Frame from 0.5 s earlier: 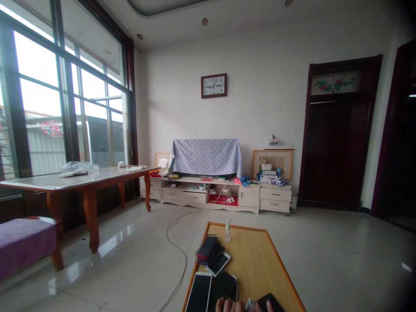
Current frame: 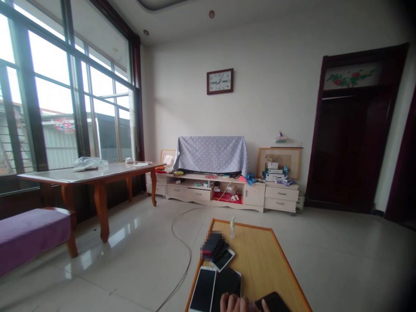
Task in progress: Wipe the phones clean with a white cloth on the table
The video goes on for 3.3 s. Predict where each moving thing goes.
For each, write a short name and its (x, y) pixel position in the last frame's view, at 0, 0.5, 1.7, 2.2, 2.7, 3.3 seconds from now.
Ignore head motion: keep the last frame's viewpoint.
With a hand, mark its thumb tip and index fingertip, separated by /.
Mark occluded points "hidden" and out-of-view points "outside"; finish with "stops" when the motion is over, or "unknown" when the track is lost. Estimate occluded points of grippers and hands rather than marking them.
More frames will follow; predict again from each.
small white cloth: hidden outside (275, 304) (266, 307) (257, 303) (267, 302)

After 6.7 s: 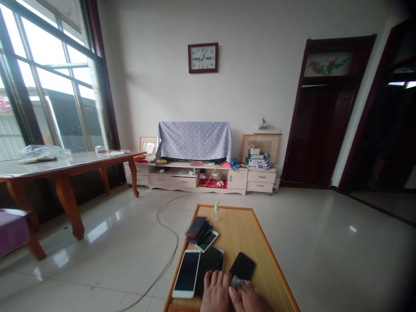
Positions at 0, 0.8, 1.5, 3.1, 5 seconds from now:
black smartphone: (240, 271) (245, 283) (250, 280) (244, 284) (247, 282)
small white cloth: (239, 282) (249, 274) (240, 269) (248, 273) (243, 284)
left hand: (231, 288)/(233, 281) (237, 302)/(234, 282) (233, 295)/(233, 274) (233, 301)/(230, 280) (234, 302)/(232, 281)
right hand: (231, 290)/(232, 289) (245, 285)/(242, 276) (234, 284)/(230, 273) (244, 289)/(239, 280) (245, 296)/(240, 285)

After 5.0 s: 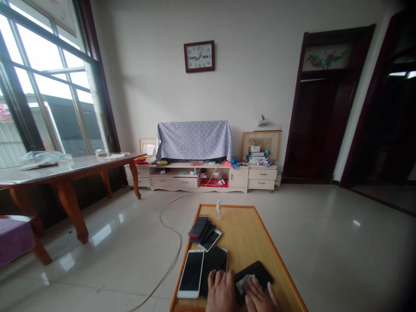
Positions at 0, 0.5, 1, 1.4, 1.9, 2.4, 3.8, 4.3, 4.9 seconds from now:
small white cloth: (248, 282) (251, 276) (244, 274) (239, 268) (241, 275) (253, 285) (257, 273) (254, 269) (249, 265)
left hand: (239, 300)/(237, 279) (240, 300)/(237, 278) (237, 293)/(237, 279) (237, 288)/(237, 276) (236, 290)/(236, 279) (247, 300)/(240, 279) (246, 295)/(238, 278) (238, 291)/(237, 279) (246, 298)/(239, 277)
right hand: (250, 294)/(244, 283) (251, 288)/(245, 279) (242, 287)/(236, 278) (236, 278)/(230, 272) (241, 293)/(235, 281) (251, 300)/(246, 284) (249, 287)/(249, 274) unknown

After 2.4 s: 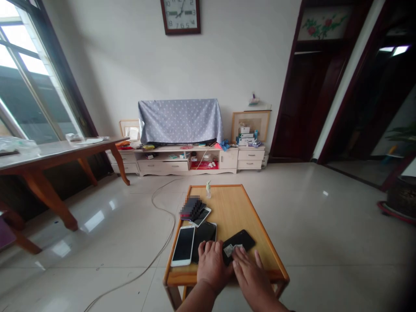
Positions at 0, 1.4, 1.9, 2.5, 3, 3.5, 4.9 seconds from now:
small white cloth: (237, 250) (241, 239) (238, 237) (234, 234) (235, 245) (238, 240) (236, 237)
left hand: (231, 262)/(225, 246) (230, 258)/(224, 245) (224, 255)/(224, 246) (231, 260)/(225, 245) (230, 260)/(226, 246) (232, 260)/(227, 249) (227, 255)/(224, 241)
right hand: (235, 261)/(231, 249) (234, 251)/(234, 241) unknown

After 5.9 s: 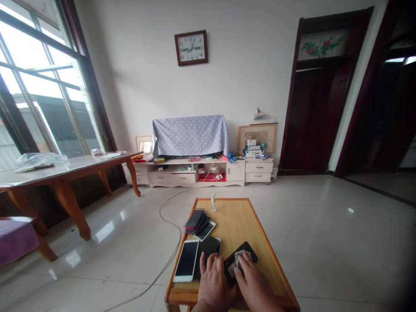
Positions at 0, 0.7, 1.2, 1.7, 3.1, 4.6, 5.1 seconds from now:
black smartphone: (239, 260) (242, 258) (242, 258) (247, 267) (241, 259) (239, 261) (238, 263)
small white cloth: (240, 257) (229, 259) (225, 260) (237, 259) (256, 245) (250, 244) (246, 245)
left hand: (236, 278)/(227, 263) (224, 278)/(228, 258) (226, 273)/(224, 259) (234, 281)/(230, 271) (228, 275)/(229, 265) (226, 274)/(227, 274) (226, 274)/(227, 274)
right hand: (238, 270)/(238, 256) (231, 265)/(225, 255) (232, 266)/(226, 261) (242, 261)/(238, 262) (260, 247)/(259, 247) (249, 245)/(246, 244) (246, 246)/(242, 247)

